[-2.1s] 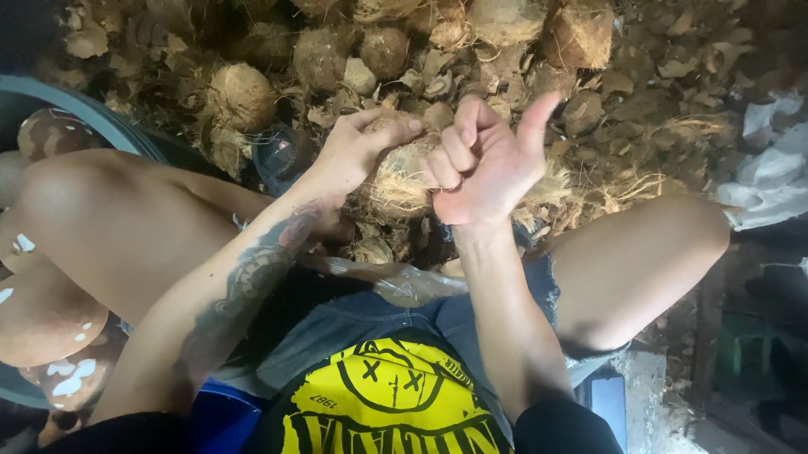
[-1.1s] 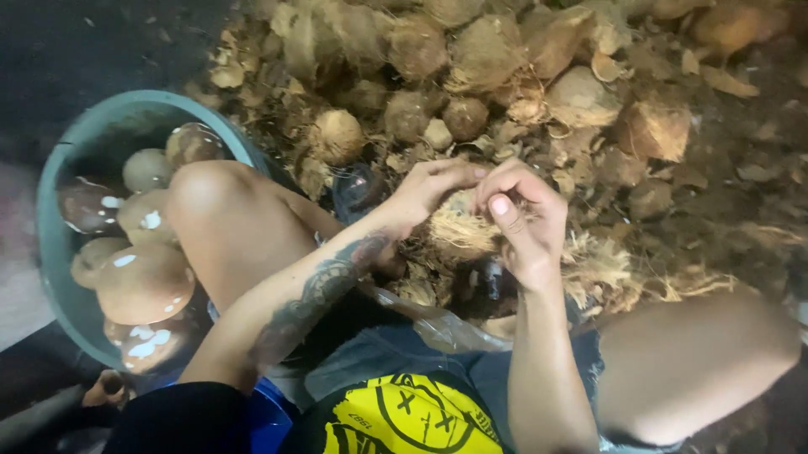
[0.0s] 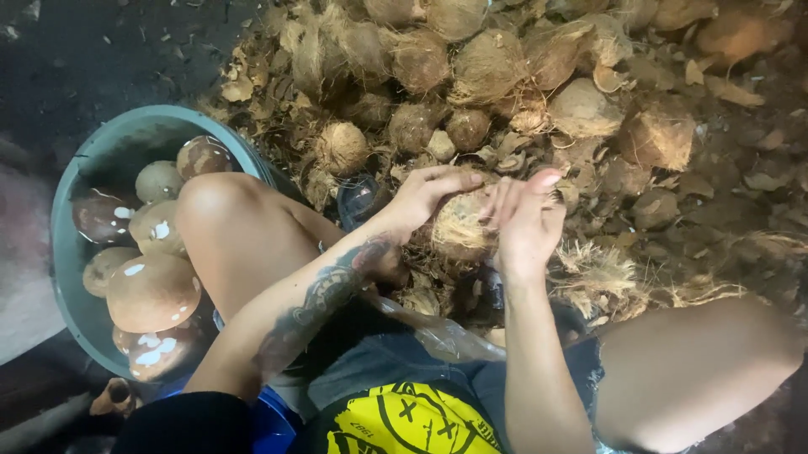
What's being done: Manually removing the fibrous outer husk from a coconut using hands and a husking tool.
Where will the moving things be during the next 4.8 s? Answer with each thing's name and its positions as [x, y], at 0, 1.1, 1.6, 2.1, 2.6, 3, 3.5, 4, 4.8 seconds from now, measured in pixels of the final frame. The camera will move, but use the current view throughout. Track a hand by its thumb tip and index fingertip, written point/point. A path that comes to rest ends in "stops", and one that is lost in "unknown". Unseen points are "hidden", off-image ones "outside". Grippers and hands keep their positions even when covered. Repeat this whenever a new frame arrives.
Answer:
brown coconut: [465, 219] [465, 184] [470, 195] [462, 187] [466, 208] [460, 211] [460, 211] [477, 195] [457, 222]
bunch of coconut husk fibers: hidden [567, 138] [566, 154] [599, 152] [586, 148] [592, 149] [594, 157] [640, 109] [405, 216]
left hand: [489, 184]/[485, 181] [464, 138]/[468, 140] [477, 180]/[479, 143] [471, 155]/[479, 136] [485, 191]/[481, 162] [488, 206]/[483, 164] [474, 202]/[486, 162] [460, 171]/[485, 144] [482, 158]/[482, 150]
right hand: [564, 176]/[504, 223] [547, 166]/[519, 172] [572, 167]/[554, 182] [530, 165]/[498, 177] [534, 165]/[504, 186] [552, 167]/[527, 175] [571, 175]/[569, 160] [591, 166]/[569, 167] [408, 241]/[438, 218]

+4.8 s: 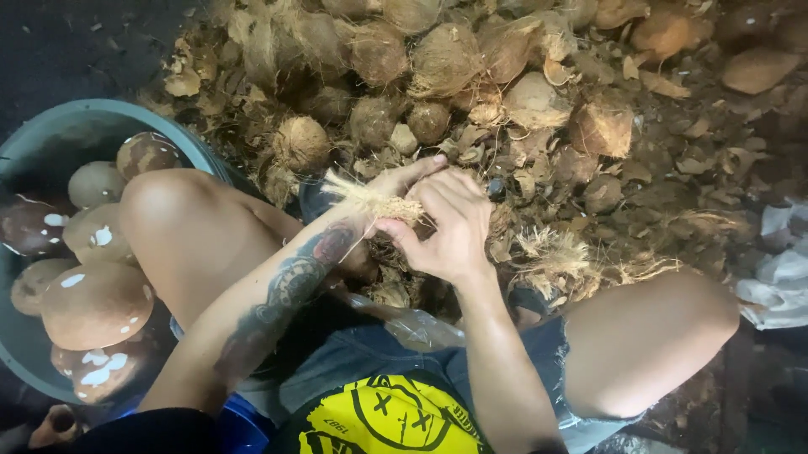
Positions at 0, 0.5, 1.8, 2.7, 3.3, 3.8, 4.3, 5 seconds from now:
brown coconut: [427, 209] [423, 218] [436, 211] [434, 194] [435, 202] [435, 200] [444, 200] [426, 195]
bunch of coconut husk fibers: [376, 204] [462, 166] [556, 182] [589, 171] [605, 173] [619, 153] [565, 137] [679, 121]
left hand: [448, 146]/[447, 140] [438, 169]/[437, 174] [453, 157]/[452, 169] [447, 162]/[458, 145] [439, 185]/[466, 162] [425, 179]/[464, 152] [419, 176]/[465, 146] [400, 155]/[450, 137]
right hand: [381, 228]/[409, 205] [423, 198]/[435, 239] [534, 172]/[495, 204] [575, 184]/[524, 173] [598, 171]/[539, 201] [588, 166]/[521, 187] [586, 160]/[555, 141] [603, 146]/[565, 169]

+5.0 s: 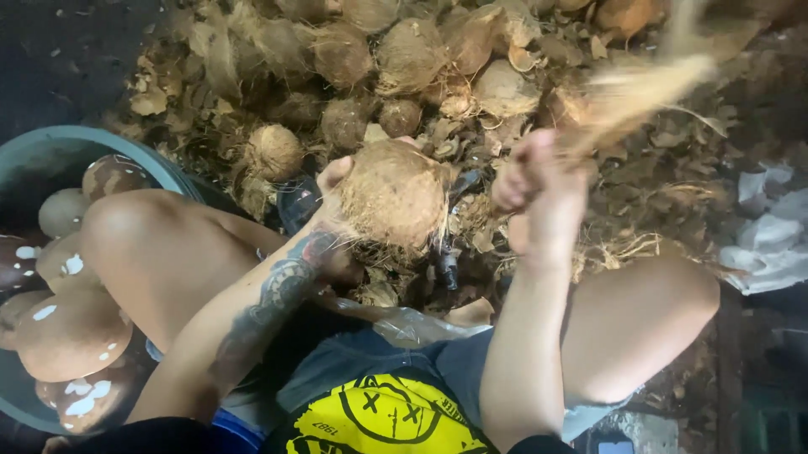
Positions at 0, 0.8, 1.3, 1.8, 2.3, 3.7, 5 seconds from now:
brown coconut: [393, 194] [391, 152] [407, 156] [410, 184] [389, 196] [400, 173] [399, 207]
bunch of coconut husk fibers: [625, 98] [577, 112] [365, 213] [497, 113] [370, 211] [389, 193] [496, 156]
left hand: [361, 157]/[412, 134] [364, 128]/[383, 118] [382, 130]/[387, 145] [405, 142]/[402, 145] [410, 157]/[398, 151] [400, 137]/[397, 144] [406, 204]/[419, 163]
right hand: [556, 129]/[522, 156] [497, 138]/[501, 140] [415, 187]/[412, 175] [480, 175]/[469, 143] [430, 215]/[397, 183] [425, 155]/[436, 143] [429, 187]/[408, 168]

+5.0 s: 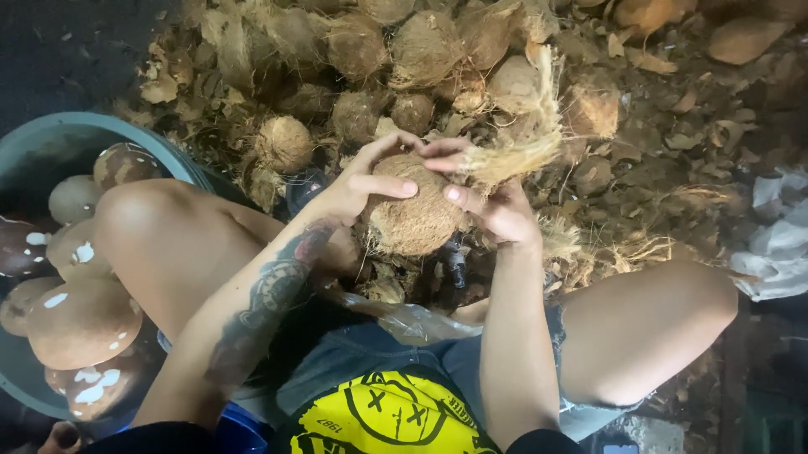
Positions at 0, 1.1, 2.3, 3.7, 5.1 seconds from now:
brown coconut: [413, 204] [396, 144] [384, 138] [384, 137] [398, 151]
bunch of coconut husk fibers: [515, 154] [527, 125] [425, 168] [344, 174] [546, 142]
left hand: [421, 202]/[434, 159] [356, 106]/[400, 106] [349, 97]/[383, 106] [345, 111]/[380, 119] [382, 126]/[372, 127]
right hand: [445, 185]/[424, 164] [460, 147]/[476, 129] [432, 160]/[445, 139] [410, 197]/[391, 168] [473, 158]/[471, 161]

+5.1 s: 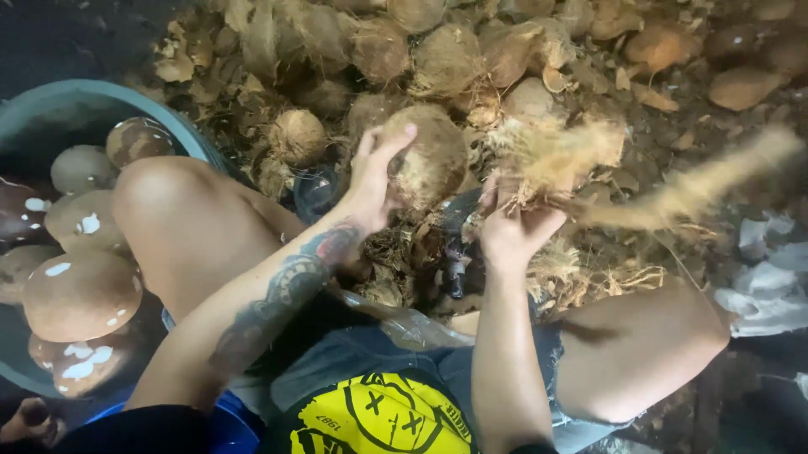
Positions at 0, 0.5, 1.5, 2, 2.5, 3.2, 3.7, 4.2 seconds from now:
brown coconut: [423, 156] [409, 133] [413, 140] [420, 148] [417, 146] [418, 148] [418, 155] [425, 148]
bunch of coconut husk fibers: [574, 164] [347, 195] [405, 139] [511, 125] [588, 136] [591, 122] [441, 128] [388, 175]
left hand: [414, 131]/[398, 131] [370, 95]/[395, 100] [369, 112]/[411, 120] [390, 116]/[419, 125] [378, 113]/[418, 130] [379, 115]/[416, 133] [390, 123]/[420, 128] [405, 128]/[420, 129]
right hand: [502, 172]/[498, 174] [437, 209]/[423, 158] [447, 186]/[442, 160] [476, 168]/[471, 182] [518, 151]/[515, 150] [530, 153]/[529, 157] [445, 166]/[452, 164] [463, 194]/[445, 151]

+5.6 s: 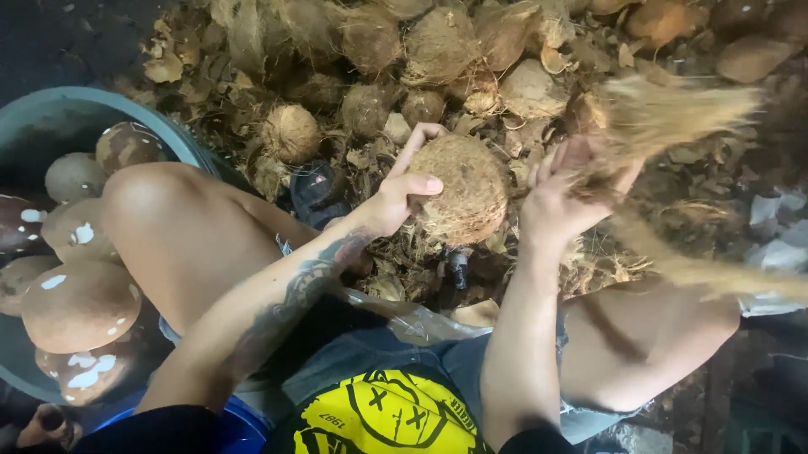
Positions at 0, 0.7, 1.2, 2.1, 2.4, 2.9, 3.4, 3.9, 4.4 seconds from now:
brown coconut: [457, 189] [434, 181] [430, 167] [434, 194] [428, 182] [391, 202] [397, 187] [407, 195] [408, 199]
bunch of coconut husk fibers: [656, 139] [567, 173] [548, 153] [490, 135] [463, 118] [436, 139] [435, 163] [554, 156] [560, 238]
left hand: [440, 185]/[453, 129] [397, 182]/[420, 127] [398, 170]/[410, 113] [452, 219]/[439, 142] [452, 203]/[426, 140] [415, 216]/[386, 175] [409, 189]/[398, 158] [417, 206]/[410, 168] [415, 214]/[409, 175]
right hand: [620, 149]/[602, 136] [506, 181]/[522, 148] [517, 161]/[515, 145] [480, 183]/[477, 171] [479, 177]/[490, 154] [452, 199]/[459, 171] [439, 209]/[439, 201] [522, 185]/[548, 182] [520, 247]/[536, 237]

